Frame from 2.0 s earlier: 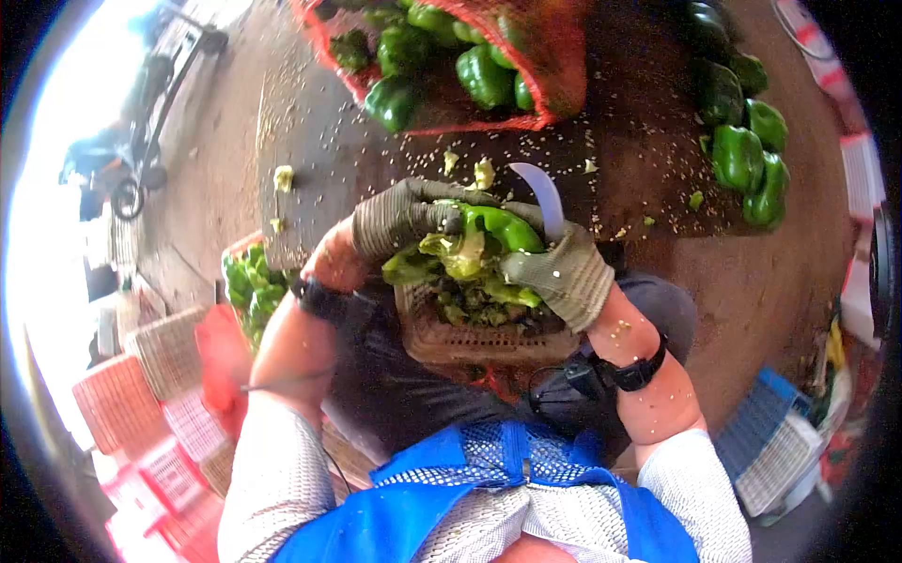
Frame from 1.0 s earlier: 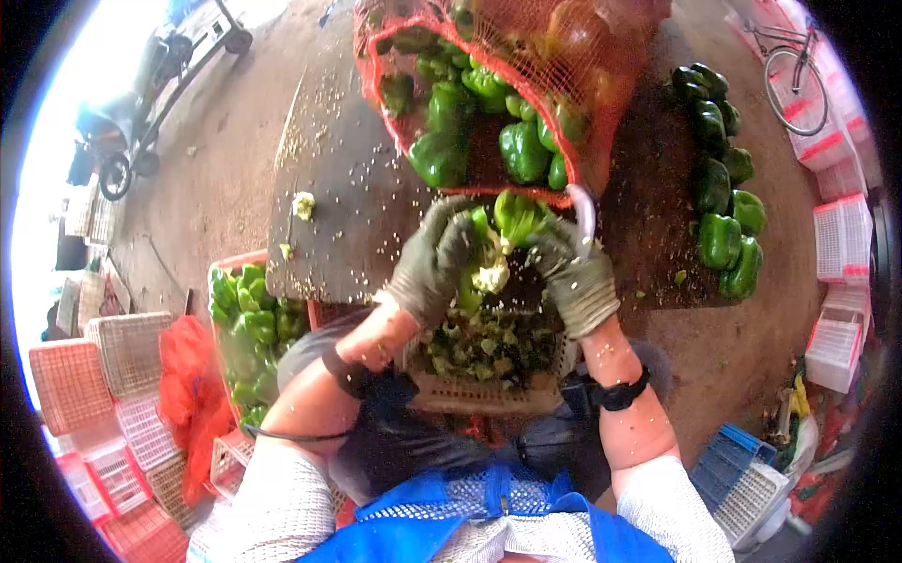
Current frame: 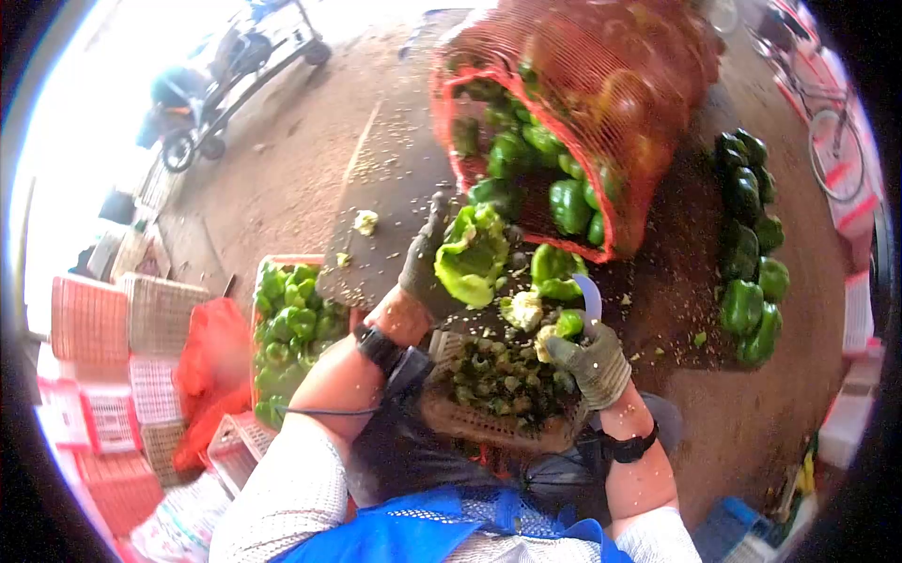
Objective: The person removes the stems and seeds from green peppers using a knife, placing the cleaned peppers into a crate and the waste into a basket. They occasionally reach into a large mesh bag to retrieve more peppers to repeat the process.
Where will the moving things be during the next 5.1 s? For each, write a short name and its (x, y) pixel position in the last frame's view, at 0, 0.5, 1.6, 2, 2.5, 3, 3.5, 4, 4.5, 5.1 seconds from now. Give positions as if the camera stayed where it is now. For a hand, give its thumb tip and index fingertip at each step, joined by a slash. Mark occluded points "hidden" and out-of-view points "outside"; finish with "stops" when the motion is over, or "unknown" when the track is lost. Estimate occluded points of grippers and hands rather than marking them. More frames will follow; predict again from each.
curved knife: (591, 298) (552, 329) (532, 348) (604, 327) (614, 323) (574, 346) (550, 337) (596, 305) (605, 308) (616, 312)
green pepper half with stem: (472, 255) (206, 404) hidden hidden hidden hidden hidden hidden hidden hidden
hollow green pepper half: (557, 270) (557, 270) (557, 270) (456, 277) (284, 286) (286, 410) (289, 385) hidden hidden hidden
pepper stem and core: (560, 332) (531, 364) hidden hidden hidden hidden hidden hidden hidden hidden
left hand: (435, 197)/(496, 205) (178, 389)/(198, 379) (333, 330)/(329, 307) (569, 285)/(581, 264) (293, 305)/(290, 275) (301, 415)/(285, 401) (298, 411)/(272, 391) (387, 241)/(407, 224) (629, 97)/(635, 98) (555, 141)/(539, 117)
right hand: (546, 339)/(546, 326) (523, 369)/(529, 357) (513, 367)/(505, 359) (579, 349)/(574, 342) (565, 353)/(560, 346) (540, 361)/(541, 354) (505, 362)/(506, 356) (561, 334)/(554, 328) (586, 354)/(579, 333) (585, 343)/(586, 322)

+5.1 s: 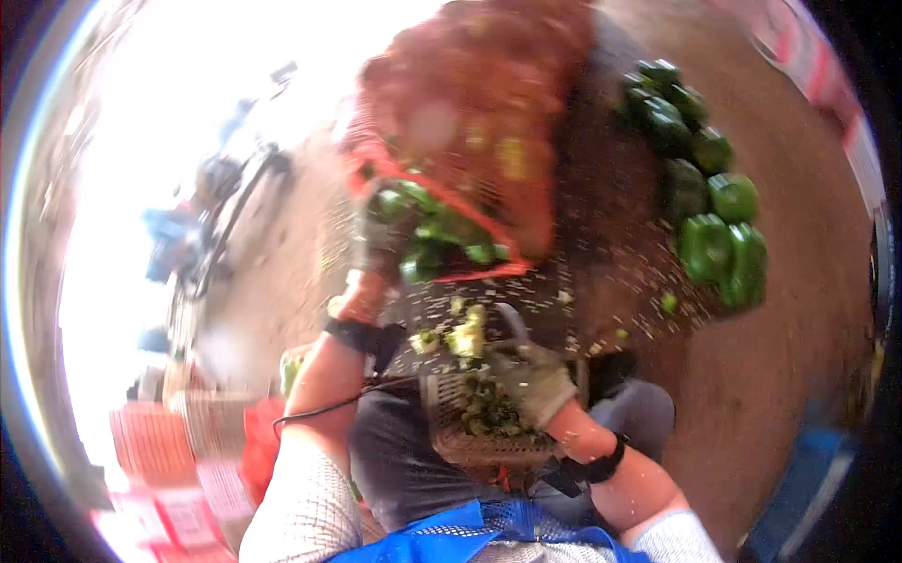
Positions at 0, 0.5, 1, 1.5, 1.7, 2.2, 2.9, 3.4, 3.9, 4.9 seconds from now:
curved knife: (513, 324) (523, 308) (488, 306) (510, 297) (501, 302) (473, 319) (448, 350) (449, 325) (461, 317) (473, 344)
green bell pepper: (392, 205) (478, 345) (447, 318) (460, 328) (461, 333) (447, 329) (425, 311) (446, 350) (450, 336) (463, 368)
left hand: (407, 202)/(398, 185) (473, 338)/(480, 308) (448, 301)/(444, 283) (476, 363)/(457, 292) (472, 352)/(456, 302) (471, 359)/(434, 286) (413, 292)/(418, 278) (430, 310)/(467, 319) (428, 324)/(439, 305) (232, 431)/(253, 419)
right hand: (488, 361)/(485, 343) (501, 328)/(492, 323) (465, 336)/(465, 331) (497, 335)/(500, 315) (487, 324)/(470, 309) (455, 355)/(449, 323) (440, 364)/(440, 348) (439, 372)/(453, 311) (434, 357)/(452, 311) (472, 366)/(462, 376)

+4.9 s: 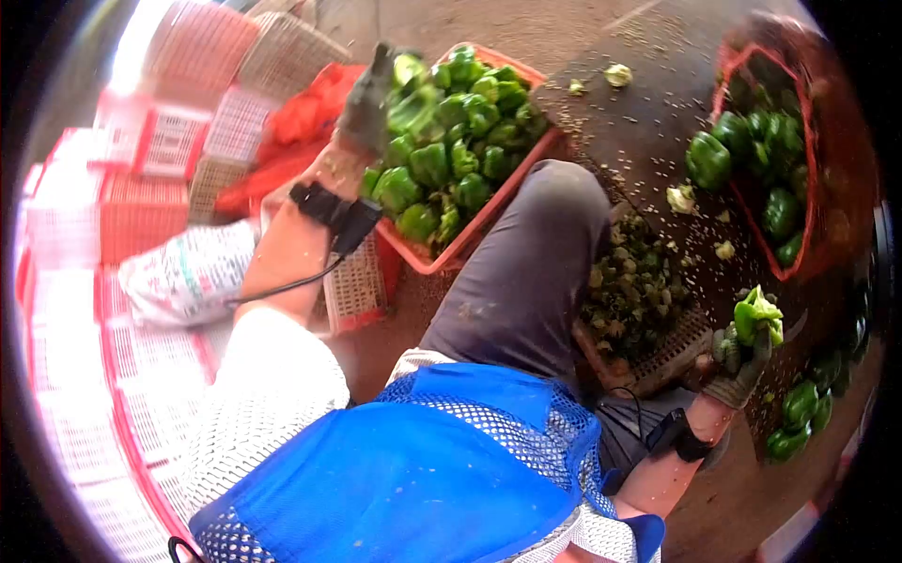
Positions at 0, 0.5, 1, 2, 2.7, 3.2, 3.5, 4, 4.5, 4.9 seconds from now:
curved knife: (793, 328) (775, 307) (756, 288) (774, 295) (776, 304) (766, 311) (782, 304) (760, 292) (805, 326) (799, 322)
green bell pepper: (757, 317) (729, 311) (713, 288) (753, 302) (750, 318) (747, 313) (763, 302) (733, 298) (779, 331) (770, 321)
left hand: (382, 54)/(425, 66) (440, 238)/(441, 202) (523, 183)/(531, 147) (752, 312)/(751, 303) (734, 317)/(735, 311) (722, 317)/(729, 311) (737, 305)/(751, 301) (703, 305)/(718, 297) (774, 287)/(771, 289) (774, 294)/(808, 253)
right hand: (767, 329)/(745, 318) (731, 315)/(717, 305) (715, 291)/(722, 270) (734, 312)/(768, 275) (745, 322)/(763, 277) (745, 296)/(743, 296) (760, 284)/(753, 286) (732, 287)/(756, 267) (780, 319)/(787, 303) (788, 328)/(772, 298)

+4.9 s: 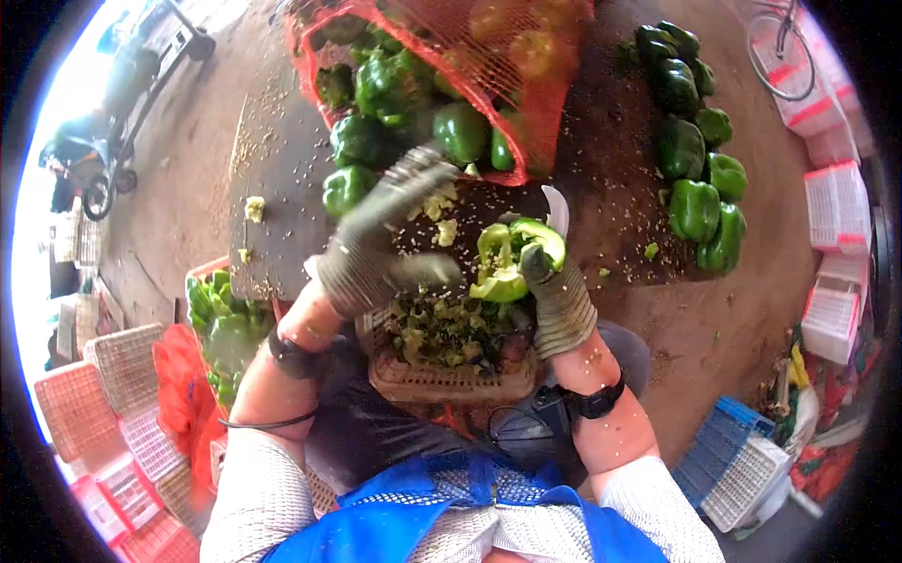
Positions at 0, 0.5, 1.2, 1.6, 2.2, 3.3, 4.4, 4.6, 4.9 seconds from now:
curved knife: (557, 210) (407, 328) (403, 369) (399, 334) (528, 241) (454, 262) (490, 270) (500, 240) (528, 237)
green bell pepper: (516, 259) (289, 350) (279, 424) hidden hidden hidden hidden hidden hidden
green bell pepper: (348, 191) (348, 191) (348, 191) (348, 191) (371, 203) (439, 207) (468, 280) (467, 274) (467, 281)
left hand: (456, 269)/(453, 174) (303, 385)/(278, 313) (295, 432)/(269, 418) (290, 424)/(279, 408) (382, 220)/(401, 187) (462, 219)/(415, 155) (488, 312)/(477, 242) (466, 291)/(468, 241) (381, 214)/(438, 228)
right hand: (528, 256)/(510, 223) (409, 389)/(402, 315) (381, 391)/(388, 353) (362, 380)/(365, 351) (491, 273)/(487, 257) (420, 281)/(423, 259) (453, 324)/(485, 247) (464, 312)/(488, 234) (475, 304)/(469, 252)

